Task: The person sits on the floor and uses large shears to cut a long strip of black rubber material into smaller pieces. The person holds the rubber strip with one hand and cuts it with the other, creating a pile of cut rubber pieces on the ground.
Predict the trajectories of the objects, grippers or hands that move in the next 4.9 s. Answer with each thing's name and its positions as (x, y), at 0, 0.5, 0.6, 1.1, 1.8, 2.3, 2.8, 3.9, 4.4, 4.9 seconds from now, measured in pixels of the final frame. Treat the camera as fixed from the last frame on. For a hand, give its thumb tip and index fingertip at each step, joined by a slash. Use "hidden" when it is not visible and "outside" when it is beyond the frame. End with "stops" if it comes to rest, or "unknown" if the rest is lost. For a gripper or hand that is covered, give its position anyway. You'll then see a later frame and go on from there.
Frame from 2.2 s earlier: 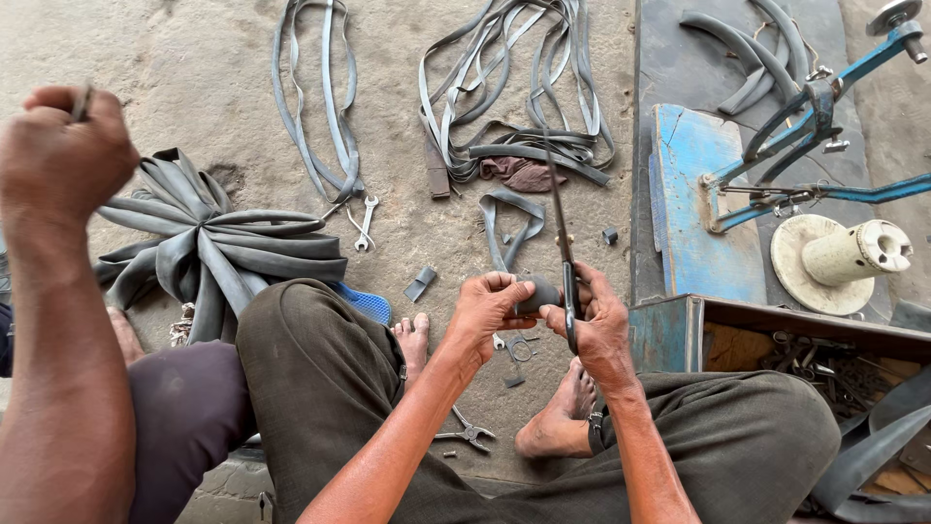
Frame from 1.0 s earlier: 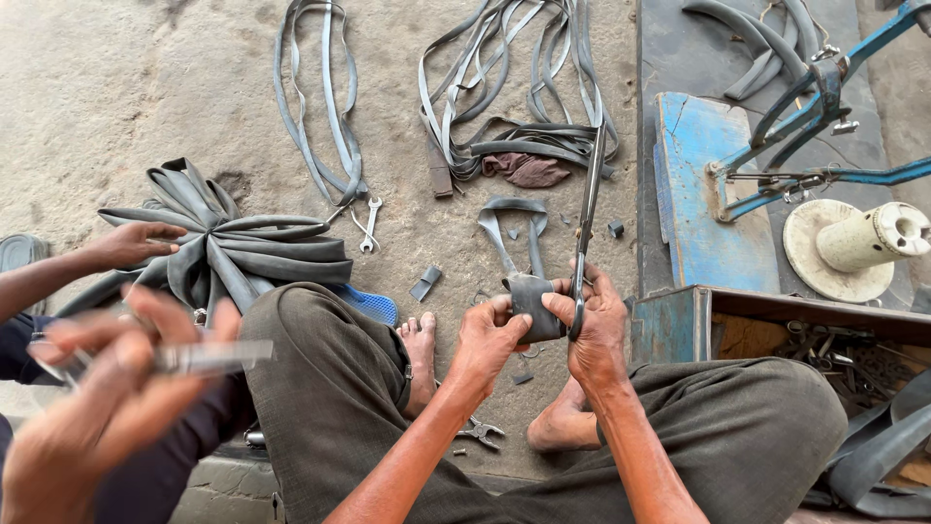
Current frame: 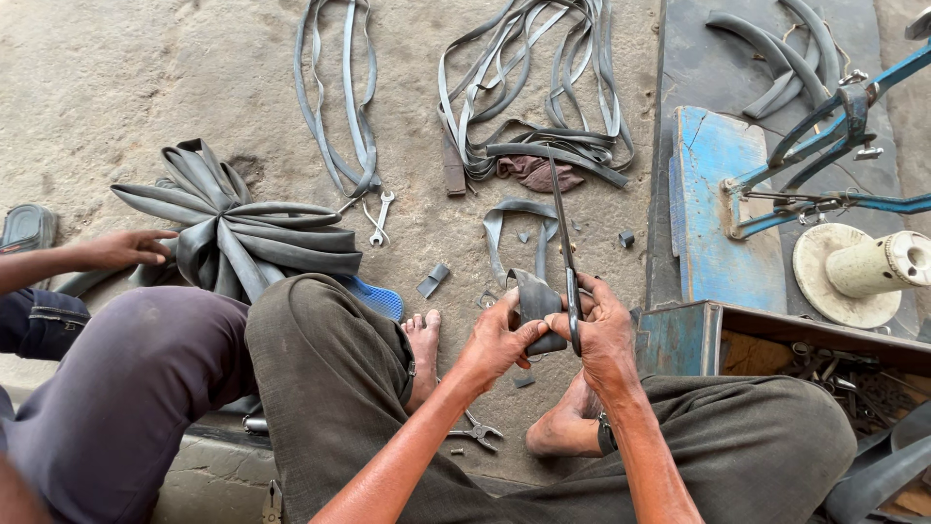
large black-handled shears: (567, 262) (582, 249) (583, 247) (596, 235) (657, 196) (602, 255) (552, 261) (552, 247) stops
wide black rubber strip: (537, 307) (547, 306) (545, 299) (546, 276) (573, 230) (568, 145) (546, 139) (534, 144) stops
left hand: (547, 324)/(542, 301) (541, 320)/(539, 289) (539, 314)/(541, 281) (546, 304)/(540, 256) (562, 271)/(558, 204) (556, 183)/(550, 114) (539, 169)/(523, 117) (529, 170)/(512, 122) stops
right hand: (552, 319)/(568, 276) (559, 309)/(580, 266) (560, 307)/(579, 262) (568, 303)/(592, 257) (601, 268)/(632, 224) (592, 326)/(576, 282) (539, 322)/(545, 278) (531, 313)/(547, 273) stops

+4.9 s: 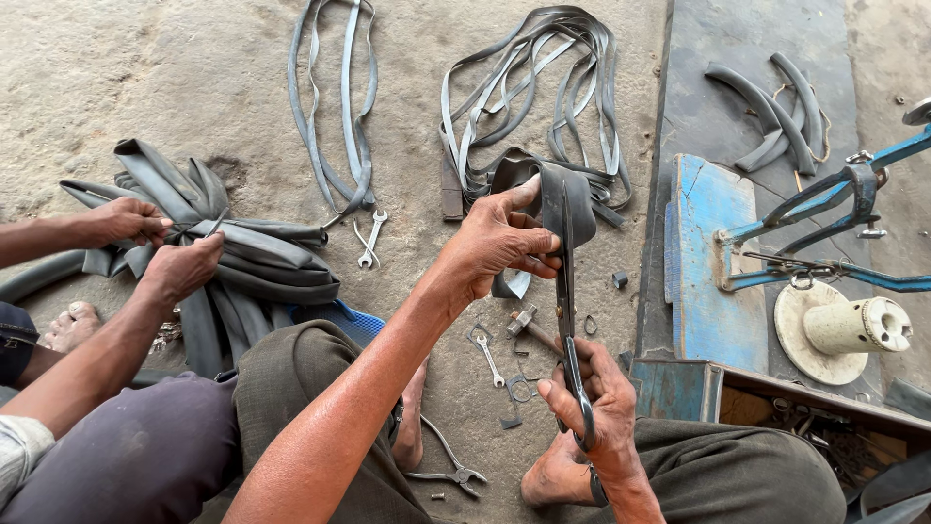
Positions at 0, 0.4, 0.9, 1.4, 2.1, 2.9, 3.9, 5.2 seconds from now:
large black-handled shears: (566, 313) (560, 316) (557, 318) (555, 318) (557, 317) (565, 316) (552, 318) (694, 271)
wide black rubber strip: (561, 204) (558, 217) (559, 221) (557, 223) (554, 218) (565, 219) (550, 217) (607, 306)
left hand: (554, 240)/(540, 175) (537, 225)/(525, 206) (540, 216)/(535, 214) (539, 224)/(531, 219) (547, 239)/(535, 234) (558, 246)/(546, 238) (539, 213)/(532, 206) (598, 308)/(585, 314)
right hand: (545, 386)/(562, 343) (539, 385)/(557, 344) (532, 382)/(555, 343) (528, 382)/(556, 343) (529, 375)/(557, 338) (536, 369)/(565, 335) (534, 385)/(550, 343) (632, 331)/(664, 287)

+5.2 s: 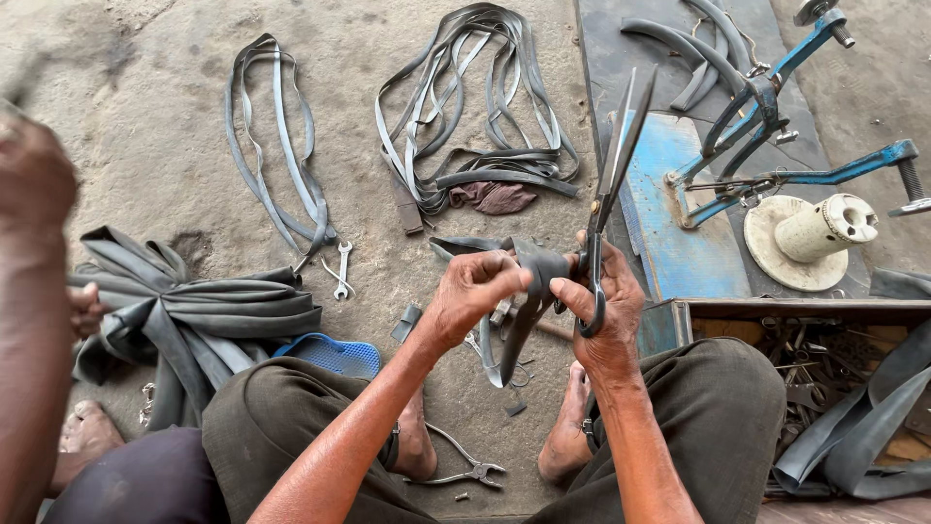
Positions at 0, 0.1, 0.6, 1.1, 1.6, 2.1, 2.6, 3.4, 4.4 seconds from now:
large black-handled shears: (599, 218) (599, 217) (577, 229) (528, 318) (511, 331) (511, 324) (516, 330) (500, 322) (509, 304)
wide black rubber strip: (535, 274) (539, 279) (519, 258) (443, 197) (431, 184) (446, 202) (478, 239) (435, 186) (471, 202)
left hand: (528, 278)/(522, 287) (506, 255)/(522, 280) (512, 252)/(520, 228) (447, 203)/(445, 167) (428, 195)/(426, 152) (442, 213)/(447, 176) (425, 189)/(461, 214) (440, 203)/(438, 166) (477, 239)/(485, 190)
right hand: (559, 289)/(582, 241) (560, 292)/(582, 241) (546, 307)/(568, 250) (535, 387)/(527, 331) (528, 396)/(514, 345) (524, 386)/(513, 340) (518, 389)/(516, 334) (505, 399)/(500, 340) (505, 383)/(505, 319)

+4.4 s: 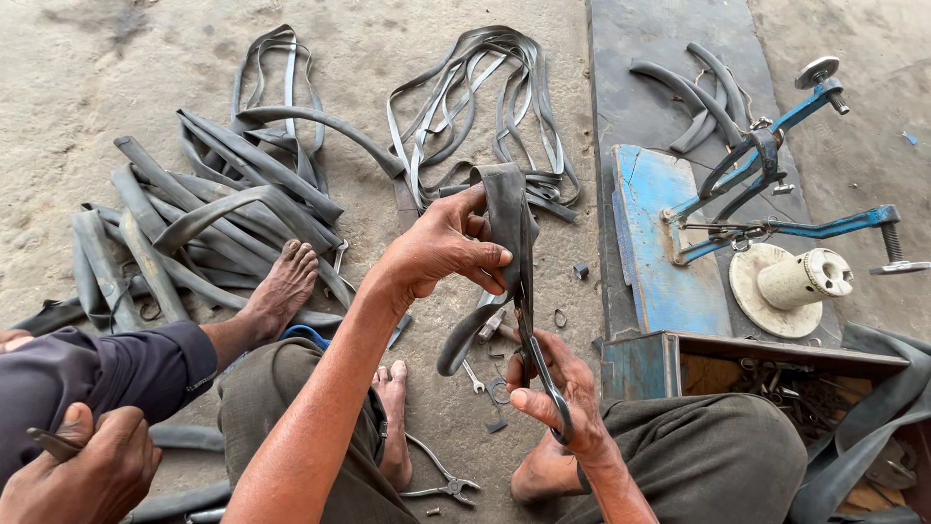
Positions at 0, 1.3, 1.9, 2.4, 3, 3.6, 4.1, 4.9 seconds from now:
left hand: (508, 254)/(518, 208) (516, 240)/(524, 185) (516, 238)/(522, 184) (511, 239)/(518, 185) (510, 238)/(517, 192) (508, 237)/(513, 188) (496, 217)/(505, 186) (504, 236)/(479, 171)

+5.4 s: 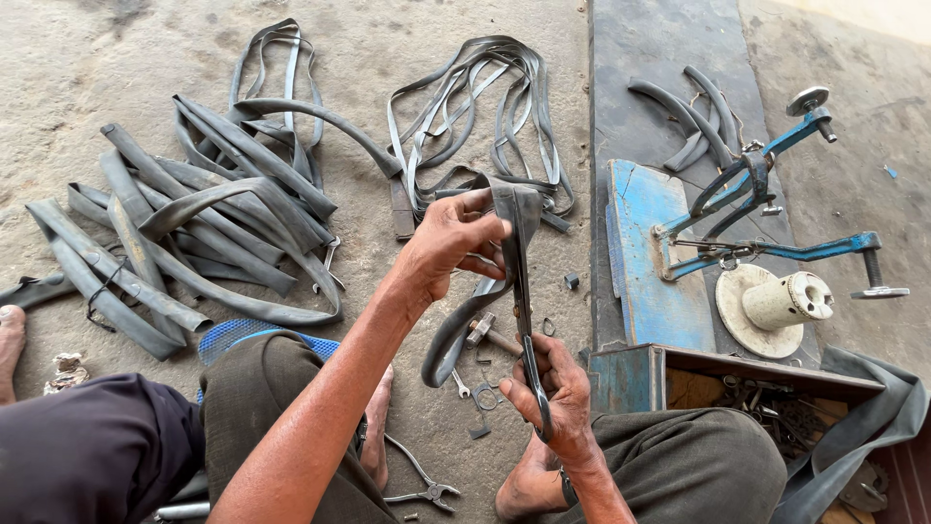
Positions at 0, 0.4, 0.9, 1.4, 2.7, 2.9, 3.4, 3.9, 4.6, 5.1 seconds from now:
wide black rubber strip: (515, 226) (512, 221) (518, 231) (512, 229) (502, 231) (499, 232) (503, 243) stops
left hand: (504, 231)/(513, 201) (504, 241)/(493, 182) (509, 259)/(494, 195) (503, 258)/(496, 193) (499, 252)/(494, 195) (497, 242)/(505, 203) (492, 238)/(488, 211) (488, 215)/(494, 231) (502, 254)/(507, 226) (497, 265)/(504, 232)

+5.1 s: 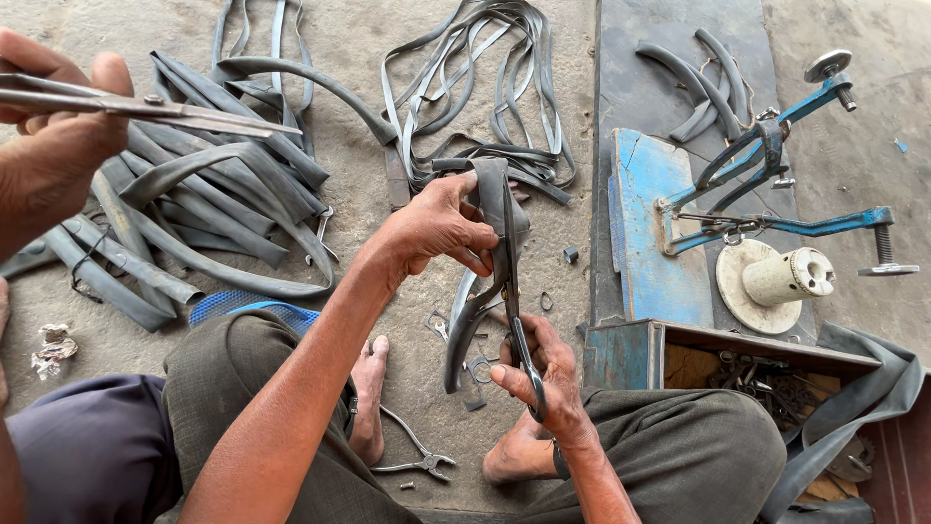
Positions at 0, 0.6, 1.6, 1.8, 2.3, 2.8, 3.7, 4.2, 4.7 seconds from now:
left hand: (497, 238)/(505, 205) (493, 237)/(505, 194) (492, 219)/(503, 184) (492, 218)/(499, 180) (488, 219)/(497, 169) (496, 222)/(501, 161) (494, 202)/(504, 195) (506, 223)/(501, 165) (503, 228)/(501, 163)

